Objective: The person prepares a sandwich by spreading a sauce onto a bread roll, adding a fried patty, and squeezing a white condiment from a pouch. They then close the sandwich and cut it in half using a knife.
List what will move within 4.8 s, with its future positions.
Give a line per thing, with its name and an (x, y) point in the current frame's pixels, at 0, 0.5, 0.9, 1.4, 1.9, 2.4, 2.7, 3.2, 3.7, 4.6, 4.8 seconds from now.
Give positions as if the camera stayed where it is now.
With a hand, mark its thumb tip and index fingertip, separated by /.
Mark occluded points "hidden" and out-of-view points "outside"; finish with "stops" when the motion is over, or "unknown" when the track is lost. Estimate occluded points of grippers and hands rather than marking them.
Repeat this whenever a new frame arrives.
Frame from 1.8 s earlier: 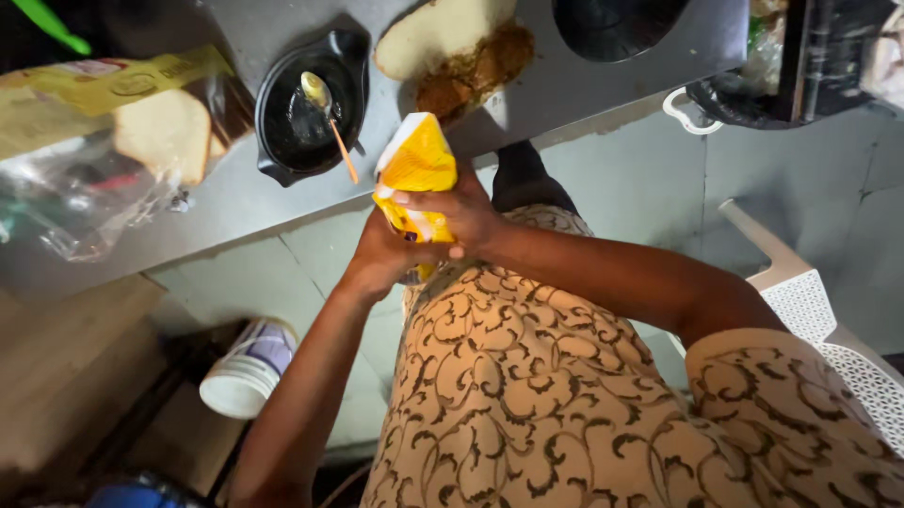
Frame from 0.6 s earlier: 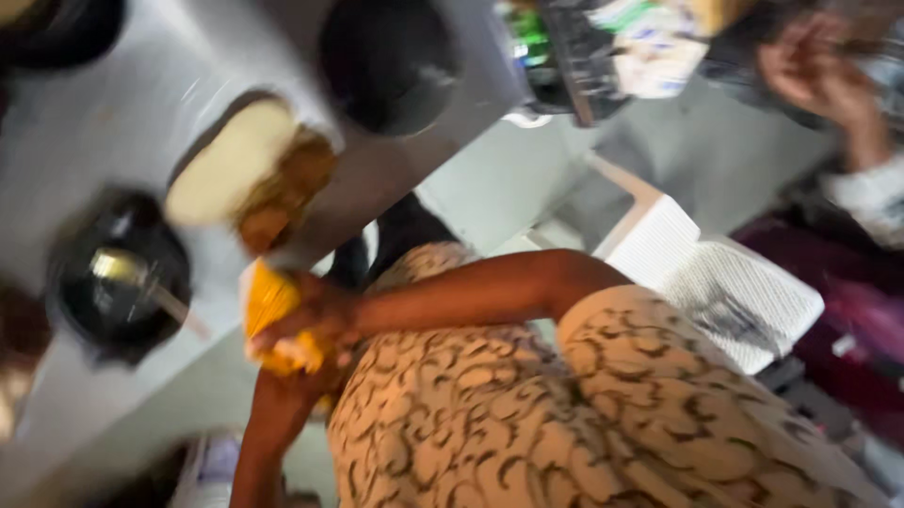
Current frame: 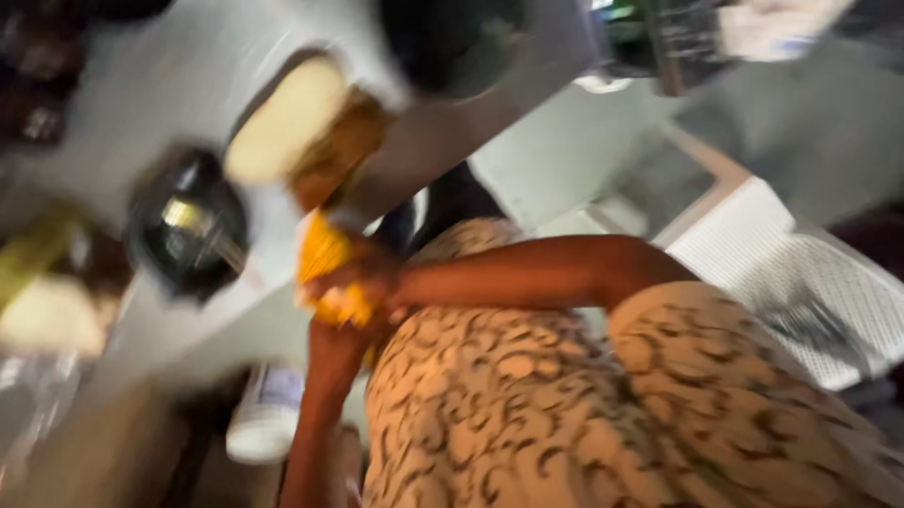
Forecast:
yellow condiment pouch: (333, 275) (350, 267) (349, 268) (348, 270) (336, 263) (358, 272) (348, 252) (367, 259) (369, 248) (369, 207) (391, 222)
left hand: (380, 311)/(370, 295) (392, 304)/(388, 290) (391, 304)/(386, 290) (387, 303)/(382, 291) (377, 297)/(373, 282) (393, 307)/(390, 288) (388, 293)/(381, 270) (404, 294)/(397, 269) (406, 286)/(398, 260) (411, 255)/(407, 231) (430, 262)/(424, 238)
right hand: (315, 302)/(308, 274) (321, 262)/(323, 251) (323, 262)/(324, 257) (323, 259)/(321, 251) (312, 251)/(308, 248) (335, 257)/(333, 260) (328, 239)/(324, 237) (345, 243)/(341, 247) (348, 231)/(343, 235) (354, 188)/(344, 191) (375, 197)/(366, 207)

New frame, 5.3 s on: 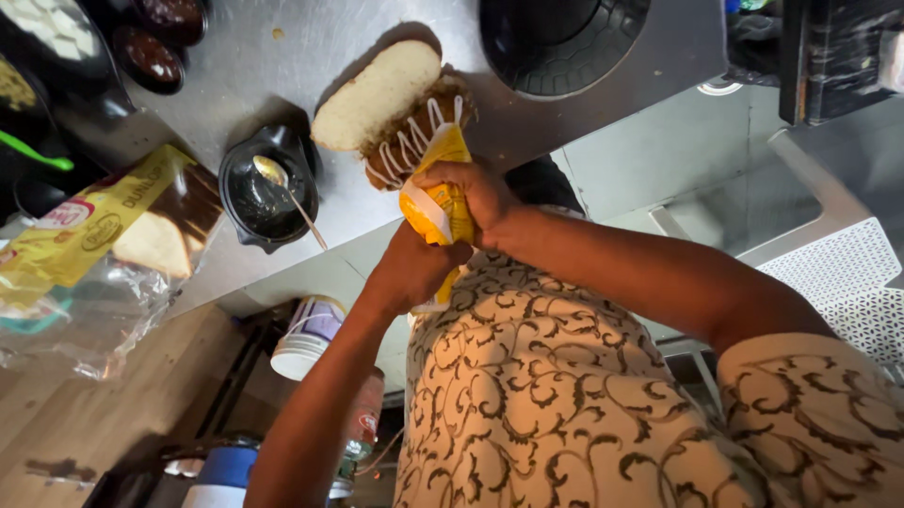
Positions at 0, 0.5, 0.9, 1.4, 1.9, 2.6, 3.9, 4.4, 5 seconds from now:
yellow condiment pouch: (438, 200) (370, 261) (407, 215) (400, 230) (380, 224) (399, 225) (330, 312) (355, 345) (167, 326)
left hand: (468, 253)/(466, 229) (409, 300)/(407, 271) (442, 261)/(443, 239) (439, 273)/(439, 248) (420, 265)/(419, 244) (437, 264)/(433, 241) (384, 310)/(341, 268) (382, 366)/(359, 348) (181, 326)/(171, 322)
right hand: (423, 175)/(414, 181) (352, 245)/(349, 250) (398, 192)/(389, 203) (389, 208)/(384, 216) (365, 203)/(363, 208) (387, 200)/(381, 212) (387, 349)/(327, 250) (386, 314)/(352, 296) (376, 278)/(366, 251)

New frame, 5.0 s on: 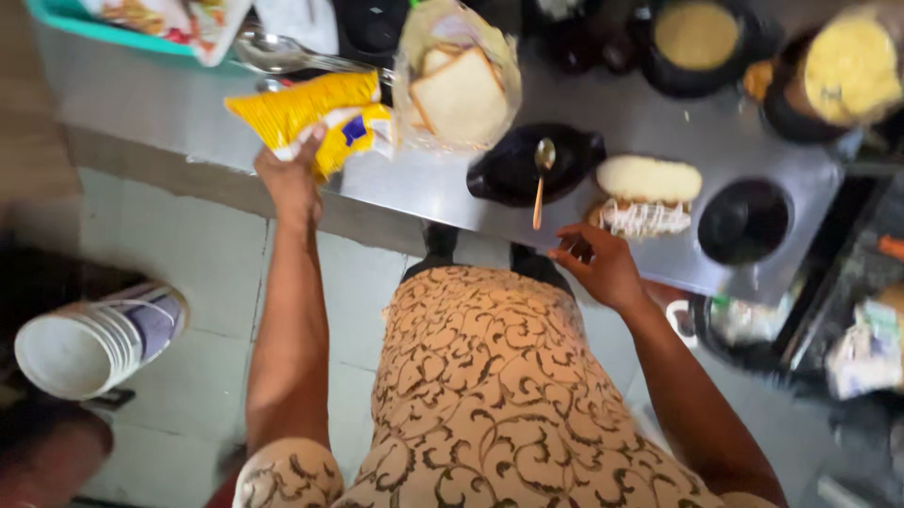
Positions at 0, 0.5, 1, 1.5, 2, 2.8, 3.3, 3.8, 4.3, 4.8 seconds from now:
yellow condiment pouch: (318, 120) (321, 77) (368, 87) stops
bread roll sandwich: (646, 196) (646, 196) (646, 196) (661, 211) (662, 216) (677, 223) (685, 221) (670, 213) (660, 212) (662, 216)
left hand: (322, 132)/(306, 120) (313, 95)/(285, 86) (519, 254)/(518, 243) (618, 195)/(599, 174) (636, 195)/(618, 179) (639, 220)/(640, 201) (642, 238)/(656, 218) (666, 277)/(671, 207) (660, 276)/(662, 211) (636, 245)/(652, 208)
right hand: (550, 258)/(560, 236) (670, 267)/(675, 260) (738, 192)/(747, 175) (718, 206)/(717, 187) (720, 207)/(715, 190) (748, 230)/(746, 217) (742, 252)/(735, 241) (682, 249)/(689, 209) (672, 252)/(674, 210) (680, 245)/(685, 219)

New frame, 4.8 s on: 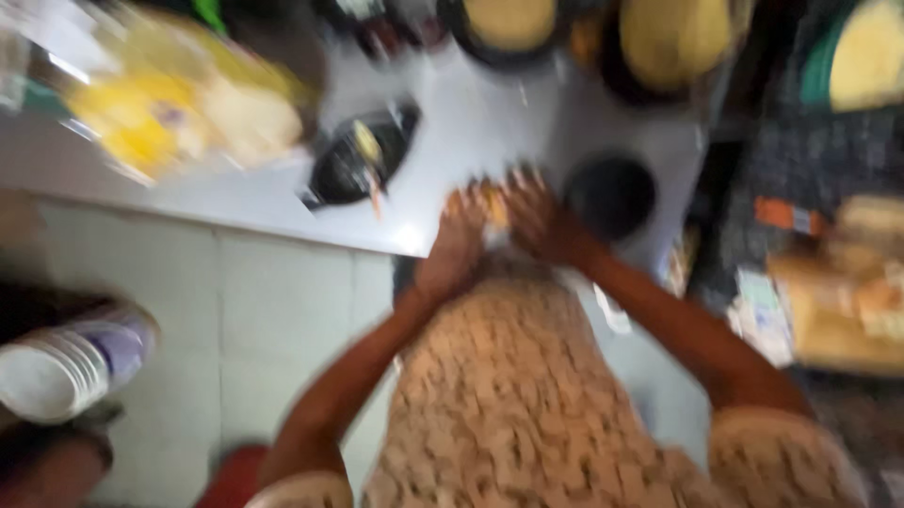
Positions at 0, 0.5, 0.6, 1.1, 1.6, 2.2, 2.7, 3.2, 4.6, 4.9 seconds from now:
bread roll sandwich: (492, 205) (491, 211) (490, 206) (493, 209) (511, 208) (522, 205) (522, 205) (522, 205) (520, 230) (520, 235)
orange-handled knife: (823, 226) (823, 226) (823, 226) (823, 226) (823, 226) (823, 226) (862, 228) (697, 259) (520, 207) (508, 221)
left hand: (474, 236)/(475, 199) (497, 269)/(479, 212) (496, 262)/(476, 203) (505, 263)/(487, 203) (492, 260)/(472, 213) (362, 285)/(360, 300) (364, 311)/(366, 316) (388, 285)/(385, 288) (509, 320)/(494, 252) (520, 308)/(502, 245)
right hand: (510, 230)/(509, 205) (511, 259)/(508, 211) (505, 253)/(505, 204) (496, 251)/(504, 202) (523, 252)/(540, 203) (801, 223)/(805, 243) (843, 176)/(802, 178) (699, 273)/(682, 264) (562, 262)/(551, 232) (556, 268)/(542, 238)

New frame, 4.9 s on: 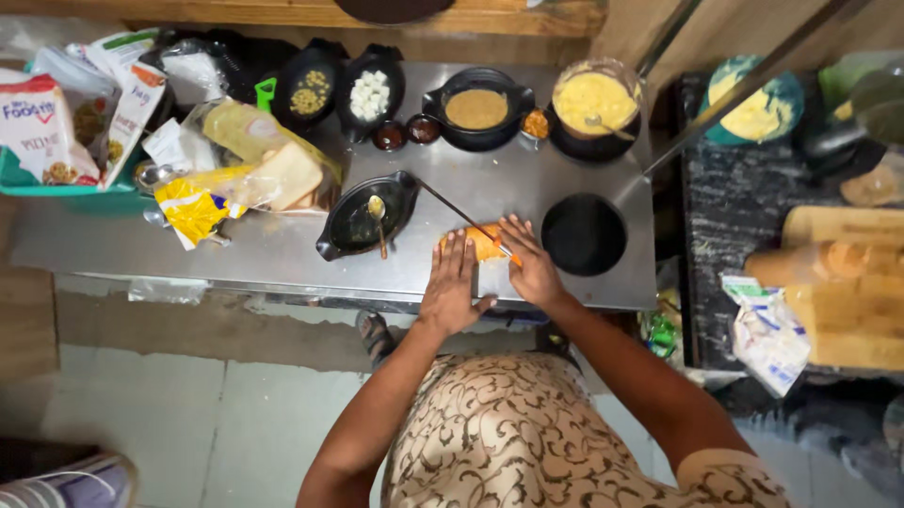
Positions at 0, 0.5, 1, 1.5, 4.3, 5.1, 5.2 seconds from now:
bread roll sandwich: (483, 241) (479, 239) (481, 232) (482, 229) (454, 242) stops
orange-handled knife: (469, 222) (467, 223) (466, 220) (464, 223) (494, 260) stops
left hand: (491, 301)/(466, 239) (489, 298)/(462, 238) (490, 288)/(468, 226) (498, 283)/(472, 225) (428, 240)/(491, 219) (425, 247)/(486, 228) (424, 247)/(486, 229)
right hand: (518, 263)/(500, 232) (517, 256)/(497, 226) (514, 248)/(493, 217) (506, 245)/(489, 218) (511, 295)/(514, 293) stops

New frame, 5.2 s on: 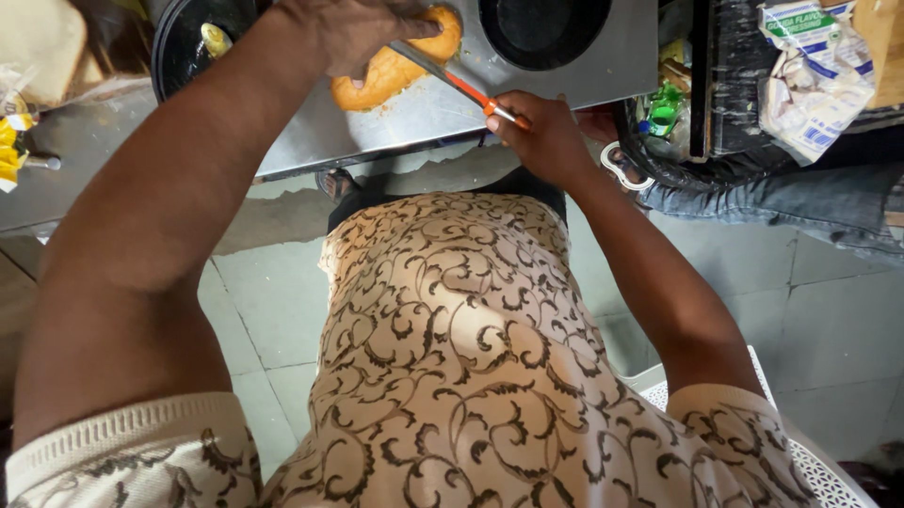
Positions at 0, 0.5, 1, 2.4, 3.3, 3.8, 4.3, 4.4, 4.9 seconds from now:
bread roll sandwich: (397, 59) (404, 68) (395, 1) hidden hidden (383, 103) (387, 106) stops
orange-handled knife: (451, 78) (457, 94) (467, 45) (455, 99) (428, 130) (422, 135) (424, 140) (419, 136) (425, 141)
left hand: (355, 85)/(435, 23) (362, 90)/(432, 40) outside (403, 162)/(416, 138) unknown
right hand: (490, 122)/(494, 112) (489, 129)/(490, 109) (475, 67)/(473, 55) (474, 138)/(472, 122) (451, 166)/(449, 143) (455, 175)/(449, 145) (457, 178)/(459, 154) (452, 174)/(453, 148) (456, 180)/(455, 156)

